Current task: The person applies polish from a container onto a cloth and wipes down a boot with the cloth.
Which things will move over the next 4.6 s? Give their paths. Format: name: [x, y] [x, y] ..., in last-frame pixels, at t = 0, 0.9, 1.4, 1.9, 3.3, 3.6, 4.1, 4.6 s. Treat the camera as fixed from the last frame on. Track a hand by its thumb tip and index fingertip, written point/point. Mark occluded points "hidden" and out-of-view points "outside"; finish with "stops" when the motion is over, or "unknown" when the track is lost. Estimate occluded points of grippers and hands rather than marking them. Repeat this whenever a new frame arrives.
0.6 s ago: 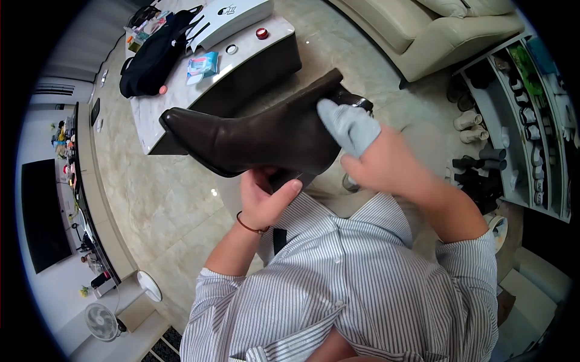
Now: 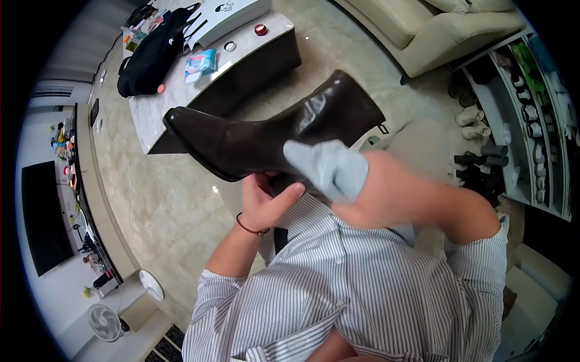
dark brown leather ankle boot: [270, 141] [288, 154] [314, 173] [323, 176] [409, 172] [445, 225] [472, 255] [491, 231]
light blue-grey cloth: [331, 167] [433, 85] [401, 191] [389, 186] [466, 194] [447, 288] [482, 289] [493, 298]
left hand: [301, 188]/[287, 153] [274, 201]/[274, 155] [269, 195]/[301, 165] [275, 192]/[309, 171] [357, 193]/[378, 170] [415, 228]/[419, 224] [455, 257]/[458, 241] [471, 248]/[488, 222]
right hand: [338, 201]/[348, 186] [426, 114]/[414, 88] [410, 193]/[390, 171] [406, 200]/[385, 171] [457, 198]/[467, 184] [447, 285]/[454, 278] [482, 284]/[491, 282] [491, 290]/[500, 287]

